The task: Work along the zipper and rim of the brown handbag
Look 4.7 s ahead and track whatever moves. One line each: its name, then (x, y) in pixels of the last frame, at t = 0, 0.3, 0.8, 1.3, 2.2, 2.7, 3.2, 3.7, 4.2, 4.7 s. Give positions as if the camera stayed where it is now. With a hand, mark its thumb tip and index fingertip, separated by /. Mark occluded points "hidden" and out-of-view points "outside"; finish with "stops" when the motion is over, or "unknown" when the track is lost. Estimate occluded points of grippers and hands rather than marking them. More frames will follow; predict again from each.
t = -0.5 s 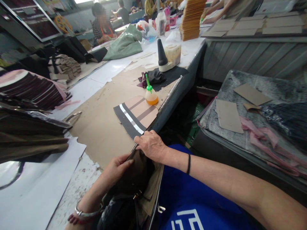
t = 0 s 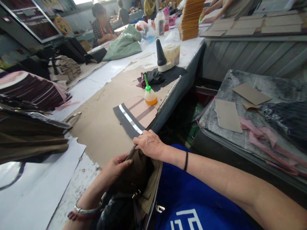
brown handbag with olive lining: (133, 190) (133, 190) (134, 190) (134, 189) (142, 188) (146, 201) (131, 219) (122, 209) (119, 208) (118, 209)
left hand: (136, 162)/(138, 157) (136, 161)/(138, 157) (136, 162)/(139, 157) (136, 161)/(139, 157) (141, 152)/(146, 149) (132, 166)/(138, 159) (124, 183)/(131, 177) (123, 169)/(129, 169) stops
right hand: (136, 147)/(139, 145) (137, 148)/(139, 145) (139, 150)/(140, 146) (138, 147)/(140, 146) (147, 151)/(145, 139) (159, 162)/(151, 160) (157, 149)/(154, 153) (138, 155)/(135, 147) (128, 158)/(127, 156) (127, 155)/(129, 155)

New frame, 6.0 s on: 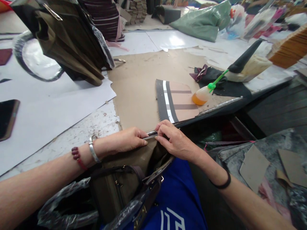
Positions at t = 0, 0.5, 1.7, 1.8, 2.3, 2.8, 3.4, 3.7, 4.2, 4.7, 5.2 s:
brown handbag with olive lining: (129, 179) (128, 180) (128, 188) (127, 190) (136, 191) (144, 188) (137, 186) (134, 184) (135, 183) (143, 185) (144, 187)
left hand: (150, 145)/(152, 149) (149, 145)/(150, 150) (152, 153)/(151, 158) (155, 154)/(150, 159) (159, 149)/(162, 152) (159, 148)/(161, 151) (153, 146)/(158, 149) (155, 145)/(159, 148) (155, 143)/(160, 143) (151, 139)/(152, 138) (151, 141)/(153, 139)
right hand: (159, 137)/(162, 139) (158, 137)/(161, 139) (158, 142)/(162, 139) (159, 144)/(162, 144) (171, 200)/(175, 196) (173, 153)/(170, 146) (167, 147)/(167, 148) (168, 141)/(170, 143) (171, 138)/(173, 136) (175, 144)/(170, 142) (175, 148)/(169, 145)

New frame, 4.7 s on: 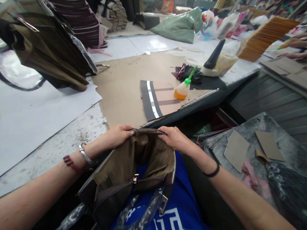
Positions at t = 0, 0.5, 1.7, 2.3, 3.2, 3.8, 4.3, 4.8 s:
brown handbag with olive lining: (132, 176) (132, 176) (130, 178) (130, 179) (132, 178) (124, 177) stops
left hand: (136, 133)/(139, 133) (136, 135)/(139, 134) (138, 137)/(142, 137) (136, 137)/(142, 136) (139, 136)/(143, 138) (140, 138)/(144, 139) (140, 137)/(142, 141) unknown
right hand: (160, 135)/(156, 134) (160, 139)/(155, 137) (159, 139)/(160, 140) (158, 141)/(159, 144) (158, 139)/(155, 138) (150, 137)/(148, 131) (143, 137)/(145, 137) (145, 135)/(148, 135)

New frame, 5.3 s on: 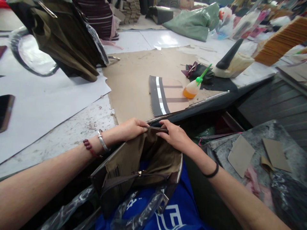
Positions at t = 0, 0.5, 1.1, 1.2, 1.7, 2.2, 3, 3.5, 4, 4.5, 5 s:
right hand: (158, 133)/(159, 125) (151, 143)/(157, 139) (151, 141)/(154, 143) (150, 142)/(154, 142) (158, 134)/(156, 123) (159, 133)/(156, 131) (161, 135)/(162, 138) (163, 139)/(163, 141) (163, 137)/(164, 138) (163, 138)/(164, 135) (163, 132)/(163, 131)

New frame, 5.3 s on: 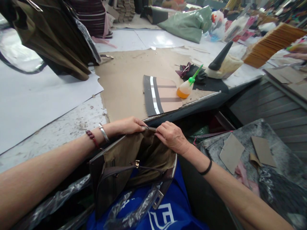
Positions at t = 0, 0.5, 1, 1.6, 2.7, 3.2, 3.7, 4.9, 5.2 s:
brown handbag with olive lining: (134, 167) (134, 169) (132, 168) (135, 169) (134, 168) (133, 169) (132, 164) (127, 166) (126, 167)
left hand: (145, 131)/(149, 132) (148, 131)/(150, 133) (149, 132)/(152, 134) (147, 131)/(149, 132) (145, 131)/(147, 132) (145, 131)/(149, 132) (145, 130)/(143, 132) (144, 130)/(143, 135) (144, 130)/(145, 134)
right hand: (157, 133)/(159, 133) (158, 135)/(155, 134) (156, 133)/(161, 134) (159, 135)/(158, 134) (160, 134)/(157, 136) (160, 133)/(165, 139) (158, 131)/(162, 136) (150, 129)/(150, 125) (148, 128)/(150, 129)

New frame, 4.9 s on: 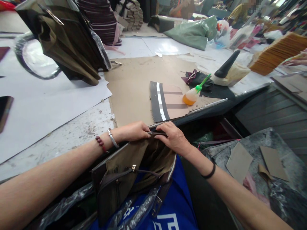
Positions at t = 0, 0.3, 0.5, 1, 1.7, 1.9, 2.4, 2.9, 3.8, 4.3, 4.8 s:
brown handbag with olive lining: (133, 174) (132, 175) (133, 176) (135, 174) (136, 174) (138, 176) (135, 175) (130, 175) (150, 173) (182, 170) (151, 174)
left hand: (151, 137)/(149, 141) (151, 137)/(151, 141) (151, 137)/(152, 141) (151, 136)/(153, 140) (151, 136)/(154, 140) (152, 137)/(154, 139) (151, 139)/(154, 139) (152, 140)/(153, 141) (149, 131)/(152, 139) (153, 153)/(148, 139) (139, 155)/(138, 135)
right hand: (156, 136)/(156, 132) (155, 135)/(156, 136) (155, 136)/(156, 135) (156, 135)/(157, 137) (159, 136)/(159, 135) (161, 140)/(159, 133) (159, 137)/(157, 138) (155, 138)/(161, 141) (174, 140)/(180, 149) unknown

